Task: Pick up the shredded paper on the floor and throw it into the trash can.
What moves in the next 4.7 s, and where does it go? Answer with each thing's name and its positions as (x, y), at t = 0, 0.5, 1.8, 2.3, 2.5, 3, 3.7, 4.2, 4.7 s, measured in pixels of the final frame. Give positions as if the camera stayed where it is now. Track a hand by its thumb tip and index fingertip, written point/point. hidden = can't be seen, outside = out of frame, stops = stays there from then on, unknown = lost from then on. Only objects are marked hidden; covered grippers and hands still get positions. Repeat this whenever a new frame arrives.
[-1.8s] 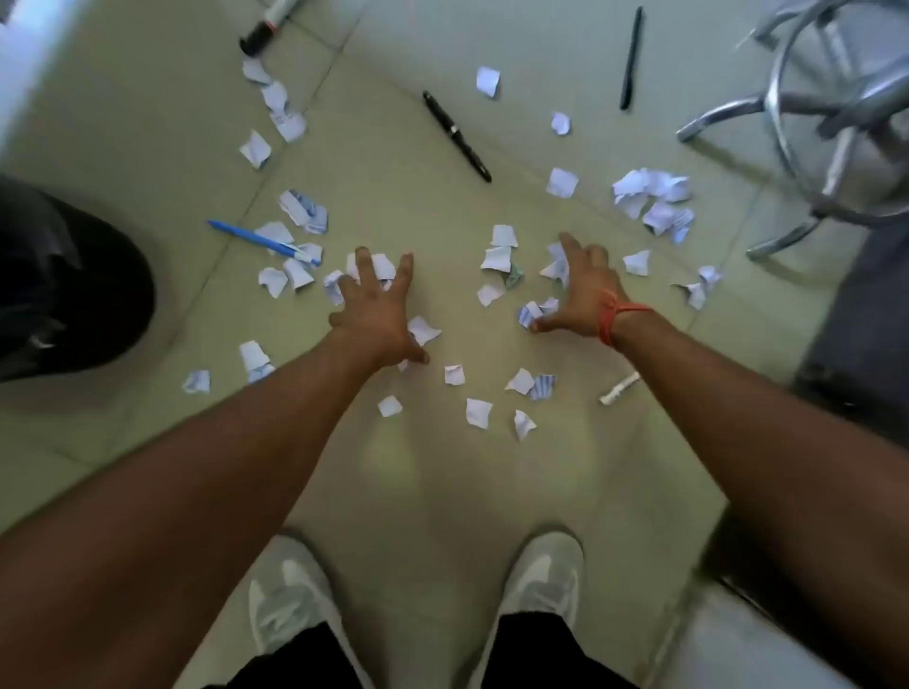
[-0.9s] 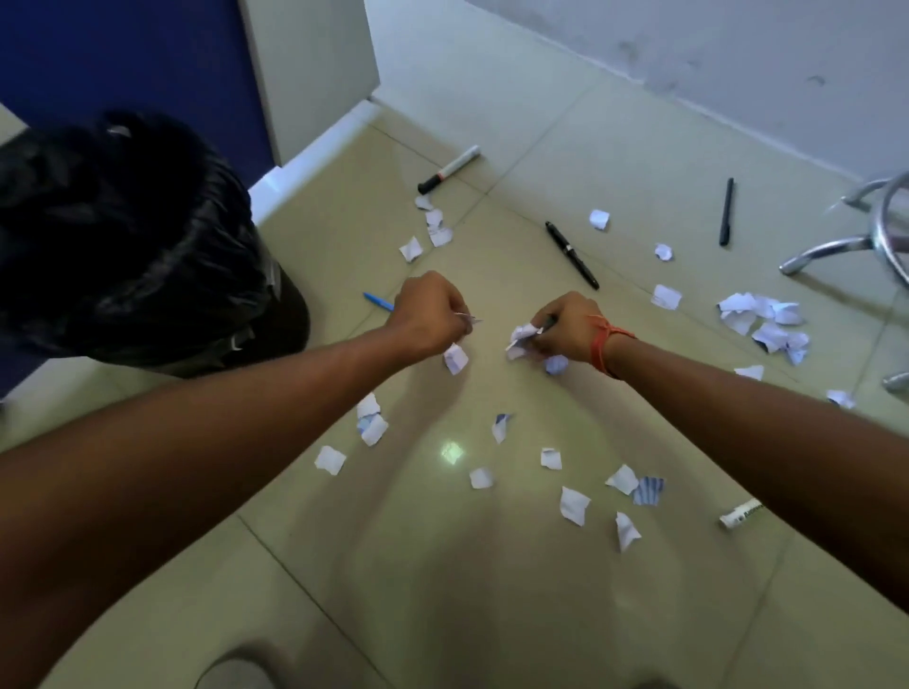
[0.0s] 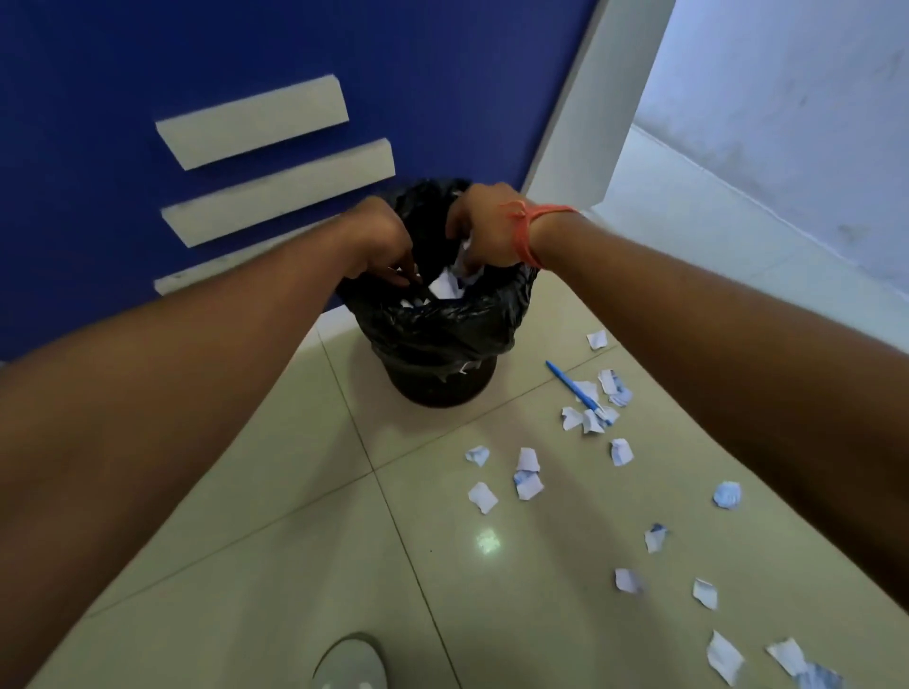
blue pen: (575, 388) (575, 388) (567, 324) (551, 346) stops
bunch of torn paper scraps: (596, 405) (596, 405) (596, 390) (615, 450) (594, 448) (609, 446) (609, 446) (590, 460) (581, 471)
left hand: (405, 259)/(413, 255) (590, 231)/(616, 214) (564, 351)/(577, 324) (522, 424)/(509, 388) (544, 449)/(533, 422) (576, 406)/(576, 364) (512, 467)/(483, 420) (547, 502)/(563, 427) (564, 470)/(560, 465)
right hand: (460, 270)/(454, 237) (628, 282)/(630, 270) (606, 378)/(589, 371) (641, 376)/(636, 365) (600, 414)/(586, 414) (615, 306)/(603, 302) (655, 445)/(652, 424) (611, 502)/(612, 423) (594, 462)/(590, 466)

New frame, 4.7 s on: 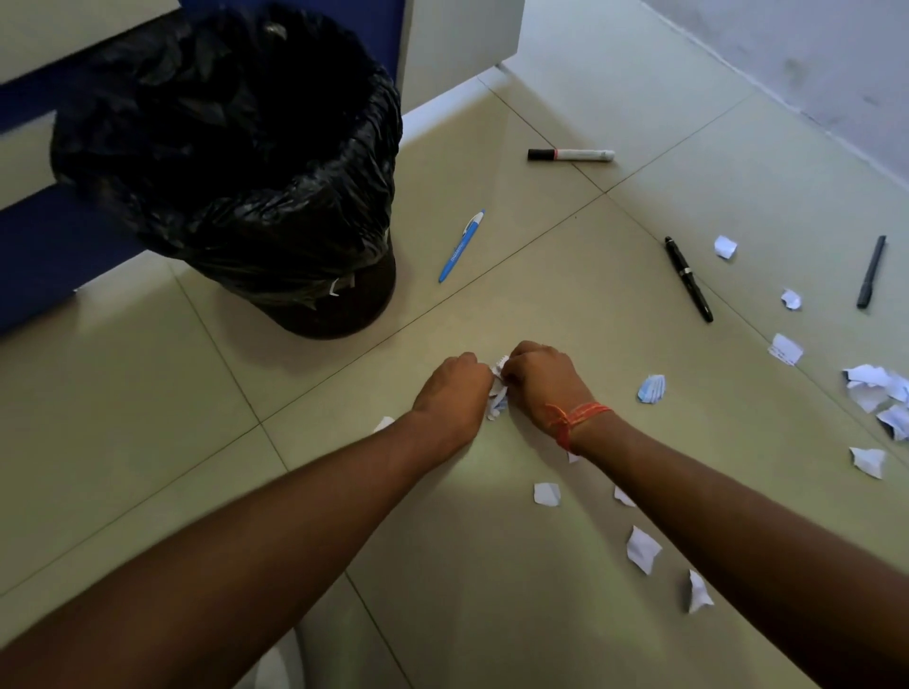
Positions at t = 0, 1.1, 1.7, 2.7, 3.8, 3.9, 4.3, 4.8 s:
bunch of torn paper scraps: (497, 388) (279, 131) hidden hidden hidden hidden hidden hidden
bunch of torn paper scraps: (879, 393) (879, 393) (879, 393) (863, 382) (658, 460) (657, 469) (656, 469) (664, 439)
left hand: (478, 390)/(476, 384) (193, 77)/(229, 71) (434, 460)/(395, 408) (692, 436)/(705, 364) (615, 481)/(663, 415) (611, 478)/(666, 410) (644, 467)/(650, 458) (623, 438)/(629, 435)
right hand: (510, 376)/(508, 380) (255, 80)/(235, 64) (484, 457)/(475, 425) (883, 388)/(894, 375) (689, 467)/(697, 432) (700, 481)/(735, 429) (659, 496)/(665, 452) (663, 458)/(674, 466)

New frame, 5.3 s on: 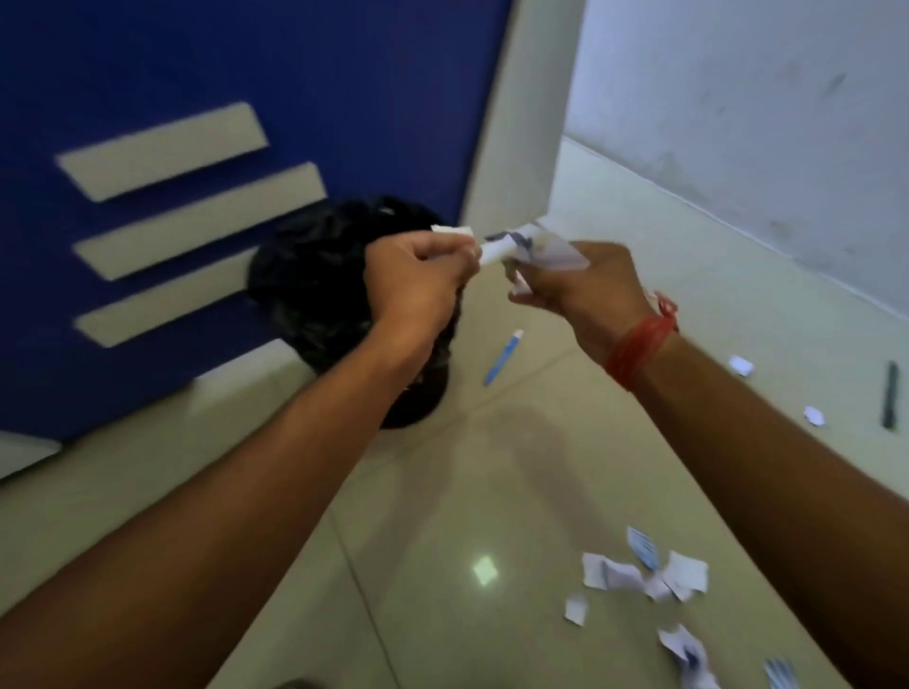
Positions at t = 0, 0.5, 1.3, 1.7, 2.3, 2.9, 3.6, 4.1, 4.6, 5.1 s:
bunch of torn paper scraps: (511, 249) (360, 300) hidden hidden hidden hidden hidden hidden hidden hidden
bunch of torn paper scraps: (653, 582) (653, 582) (687, 631) (669, 582) (677, 572) (608, 344) (400, 273) hidden hidden hidden
bunch of torn paper scraps: hidden hidden hidden hidden hidden hidden hidden (840, 479) outside (829, 463)
left hand: (480, 255)/(479, 246) (336, 284)/(339, 278) (613, 610)/(627, 561) (653, 575)/(659, 539) (658, 569)/(650, 573) (591, 344)/(577, 346) (368, 272)/(351, 258) (668, 652)/(674, 563) (623, 668)/(645, 657) (748, 397)/(753, 395)
right hand: (510, 270)/(514, 268) (387, 279)/(386, 251) outside/(755, 673) (665, 605)/(689, 538) (687, 584)/(679, 579) (613, 366)/(616, 356) (402, 276)/(387, 241) (696, 605)/(693, 571) outside (855, 462)/(835, 456)

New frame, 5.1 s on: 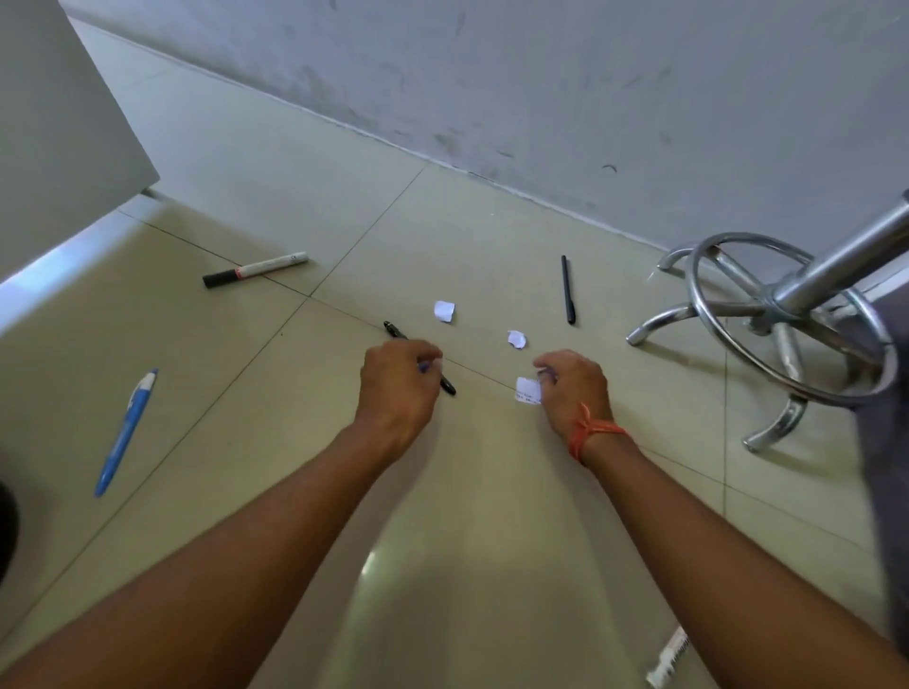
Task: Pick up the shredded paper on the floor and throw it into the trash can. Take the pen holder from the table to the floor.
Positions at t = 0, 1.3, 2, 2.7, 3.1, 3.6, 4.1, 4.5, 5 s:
bunch of torn paper scraps: (531, 388) (550, 431) (187, 383) outside hidden hidden hidden hidden hidden
left hand: (435, 359)/(442, 353) (462, 376)/(468, 370) outside outside unknown
right hand: (549, 378)/(534, 377) (556, 428)/(547, 422) (156, 402)/(157, 388) outside unknown

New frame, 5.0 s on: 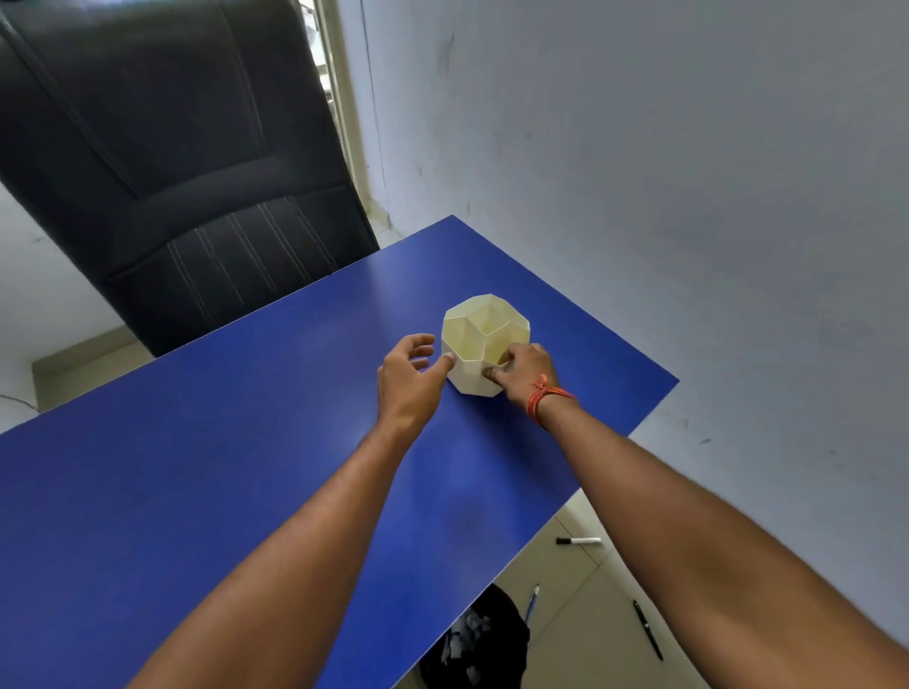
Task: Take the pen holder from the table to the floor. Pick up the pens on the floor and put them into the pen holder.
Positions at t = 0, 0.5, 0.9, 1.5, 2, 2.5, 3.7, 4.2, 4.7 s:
white marker with black cap: (578, 541) (578, 541) (578, 541) (578, 541) (578, 541) (585, 544) (617, 593) (620, 619) (610, 623)
thick black pen with metal band: (648, 629) (648, 629) (648, 629) hidden hidden hidden (639, 644) stops
cream faceted pen holder: (486, 344) (710, 345) outside (689, 643) (629, 637) stops
left hand: (454, 352)/(434, 340) (677, 353)/(659, 336) (900, 508)/(870, 484) (646, 610)/(644, 600) (621, 578)/(616, 567) (585, 551)/(581, 534) (621, 585)/(615, 584) (628, 615)/(619, 608) (567, 590)/(554, 583)
right hand: (485, 368)/(501, 367) (742, 386)/(756, 388) outside (690, 672)/(697, 673) (630, 669)/(637, 666) (655, 632)/(658, 630) (638, 641)/(641, 636) (682, 639)/(681, 641) outside

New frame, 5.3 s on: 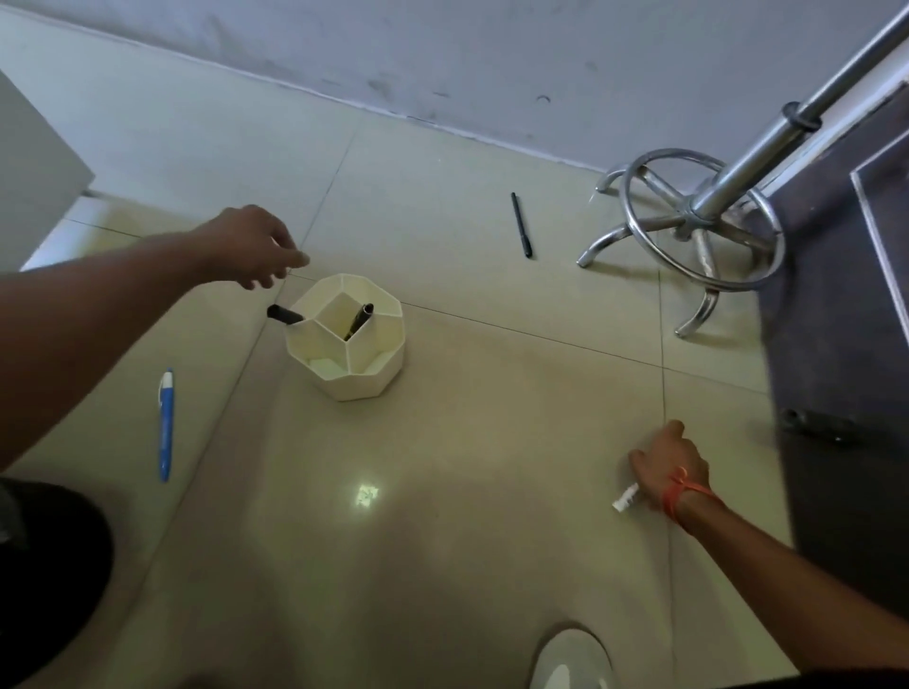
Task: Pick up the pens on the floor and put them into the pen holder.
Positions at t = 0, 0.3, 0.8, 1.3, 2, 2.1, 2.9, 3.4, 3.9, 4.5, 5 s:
blue pen: (166, 425) (166, 425) (166, 425) (166, 425) (153, 435) (143, 438) (297, 299) (275, 342) (317, 356) (342, 374) (342, 374)
slim black pen: (521, 224) (521, 224) (521, 224) (521, 224) (521, 224) (521, 224) (521, 224) (521, 224) (521, 224) (521, 224) (399, 218)
white marker with green cap: (631, 493) (612, 444) (376, 199) (376, 318) (392, 333) stops
left hand: (308, 260)/(292, 265) (308, 252)/(293, 256) (327, 218)/(320, 216) (278, 210)/(269, 200) (151, 407)/(154, 395) (157, 397)/(163, 394) (292, 285)/(277, 258) (267, 302)/(268, 277) (325, 337)/(322, 348) (234, 230)/(236, 259) (294, 200)/(296, 208)
right hand: (638, 455)/(665, 447) (603, 444)/(629, 408) (368, 204)/(376, 170) (370, 319)/(374, 301) (402, 256)/(412, 258) (409, 261)/(419, 260) (507, 215)/(511, 214) (479, 223)/(485, 215) (484, 218)/(496, 205) (513, 238)/(515, 238) (428, 206)/(420, 208)

